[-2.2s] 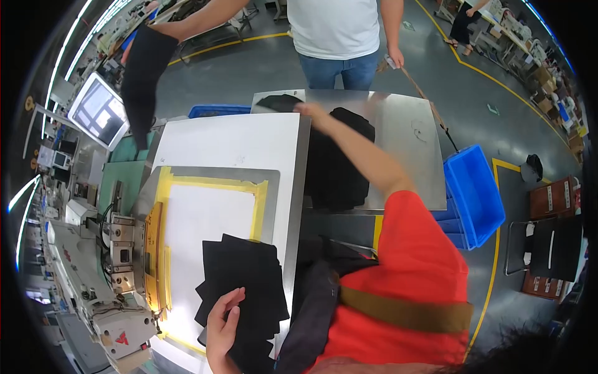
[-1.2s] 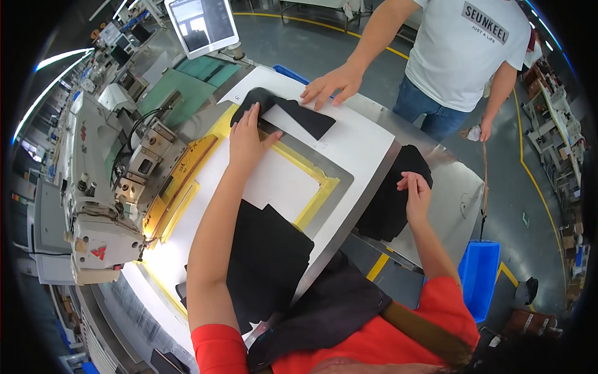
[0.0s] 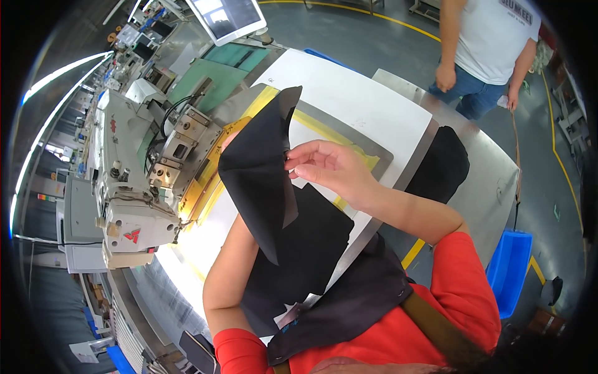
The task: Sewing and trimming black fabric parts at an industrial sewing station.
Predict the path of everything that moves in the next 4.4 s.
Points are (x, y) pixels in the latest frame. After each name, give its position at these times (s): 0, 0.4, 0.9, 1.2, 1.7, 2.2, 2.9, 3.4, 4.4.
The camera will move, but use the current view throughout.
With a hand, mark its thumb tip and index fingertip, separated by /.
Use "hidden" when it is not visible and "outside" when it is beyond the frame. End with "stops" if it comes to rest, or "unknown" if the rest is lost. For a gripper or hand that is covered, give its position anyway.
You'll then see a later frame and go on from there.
black fabric panel with gray backing: (257, 168) (239, 187) (235, 196) (248, 184) (278, 167) (302, 137) (324, 153) (314, 137) (286, 145)
right hand: (301, 170)/(290, 158) (274, 196)/(266, 184) (251, 208)/(247, 195) (262, 190)/(263, 190) (318, 164)/(319, 171) (349, 145)/(352, 148) (380, 148)/(377, 144) (387, 156)/(366, 127) (332, 40)/(330, 42)

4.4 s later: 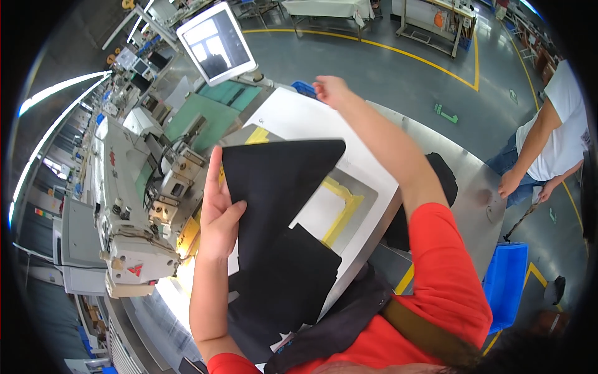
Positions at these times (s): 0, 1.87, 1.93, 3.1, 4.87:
black fabric panel with gray backing: (273, 185) (257, 159) (255, 158) (222, 134) (235, 201)
left hand: (246, 209)/(220, 147) (211, 201)/(192, 149) (210, 201)/(193, 148) (153, 173)/(152, 167) (180, 231)/(236, 204)
right hand: (316, 75)/(314, 78) (324, 85)/(285, 100) (315, 90)/(283, 103) (316, 91)/(296, 90) (248, 136)/(231, 142)

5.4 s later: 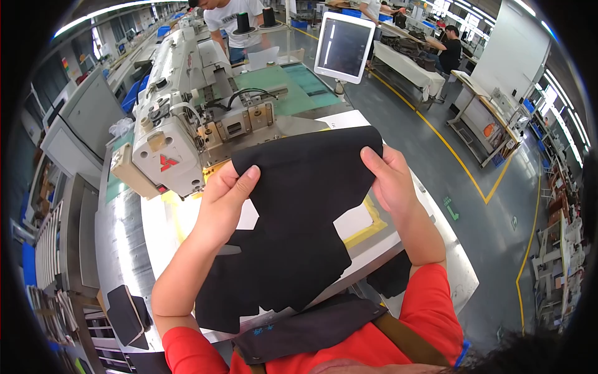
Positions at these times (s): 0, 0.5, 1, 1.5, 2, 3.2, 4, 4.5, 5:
black fabric panel with gray backing: (306, 178) (292, 188) (295, 188) (301, 176) (308, 168) (315, 171) (308, 161) (250, 128) (253, 120)
left hand: (255, 169)/(268, 158) (233, 167)/(251, 157) (233, 163)/(253, 149) (254, 150)/(267, 142) (297, 152)/(292, 147) (296, 166)/(298, 157) (282, 152)/(286, 140) (221, 141)/(210, 119) (224, 131)/(211, 108)
right hand: (365, 148)/(347, 148) (367, 154)/(346, 161) (369, 163)/(349, 166) (361, 163)/(346, 170) (337, 165)/(332, 169) (349, 162)/(339, 165) (343, 168)/(337, 176) stops

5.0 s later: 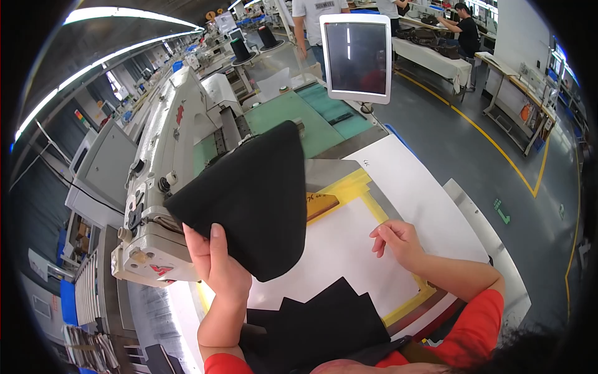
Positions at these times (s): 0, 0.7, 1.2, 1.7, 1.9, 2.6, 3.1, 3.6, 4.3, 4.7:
black fabric panel with gray backing: (250, 201) (257, 206) (264, 206) (314, 228) (328, 234) (329, 236) (341, 240) (337, 261) (296, 333) (280, 333)
left hand: (215, 226)/(194, 196) (223, 226)/(204, 193) (226, 227)/(210, 193) (275, 236)/(265, 196) (293, 235)/(288, 198) (294, 233)/(290, 203) (317, 241)/(312, 217) (288, 291)/(297, 278) (261, 326)/(255, 327) (249, 313)/(234, 316)
right hand: (382, 227)/(374, 237) (378, 225)/(369, 235) (376, 224)/(368, 234) (370, 242)/(359, 215) (375, 239)/(362, 225) (378, 226)/(375, 238) (386, 233)/(375, 229) (384, 259)/(377, 243) (348, 306)/(340, 315) (323, 298)/(331, 302)

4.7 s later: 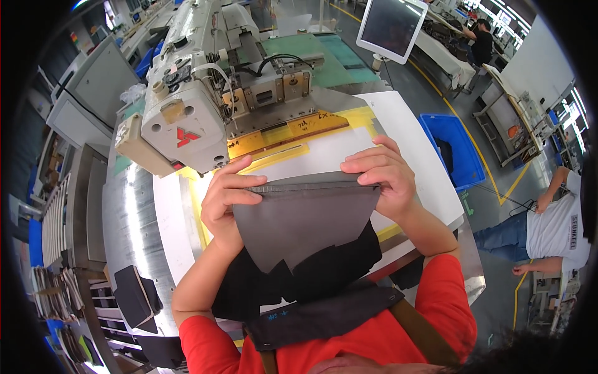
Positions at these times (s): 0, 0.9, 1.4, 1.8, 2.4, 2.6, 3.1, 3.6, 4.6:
black fabric panel with gray backing: (305, 215) (304, 204) (302, 204) (296, 210) (292, 186) (283, 176) (289, 161) (320, 110) (363, 161)
left hand: (271, 195)/(255, 197) (258, 194)/(230, 199) (254, 191)/(222, 196) (264, 195)/(251, 190) (244, 167)/(258, 173) (230, 164)/(247, 162) (234, 167)/(250, 162) (243, 176)/(266, 164) (323, 207)/(329, 190)
right hand: (350, 181)/(362, 179) (344, 175)/(365, 169) (346, 173)/(365, 166) (338, 176)/(347, 161) (345, 138)/(330, 172) (347, 141)/(330, 173) (360, 138)/(338, 132) (354, 136)/(342, 140) (370, 248)/(367, 245)

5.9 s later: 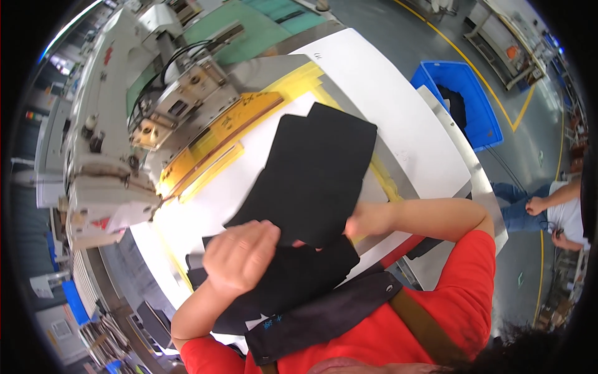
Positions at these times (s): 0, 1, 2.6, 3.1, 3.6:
black fabric panel with gray backing: (308, 178) (206, 209) (214, 197) (212, 204) (212, 208)
left hand: (265, 237)/(271, 228) (137, 262)/(141, 241) (142, 279)/(137, 248) (140, 276)/(135, 245) (136, 272)/(132, 243)
right hand: (329, 231)/(300, 222) (201, 209)/(199, 207) (217, 208)/(195, 190) (220, 214)/(200, 201) (223, 215)/(213, 207)

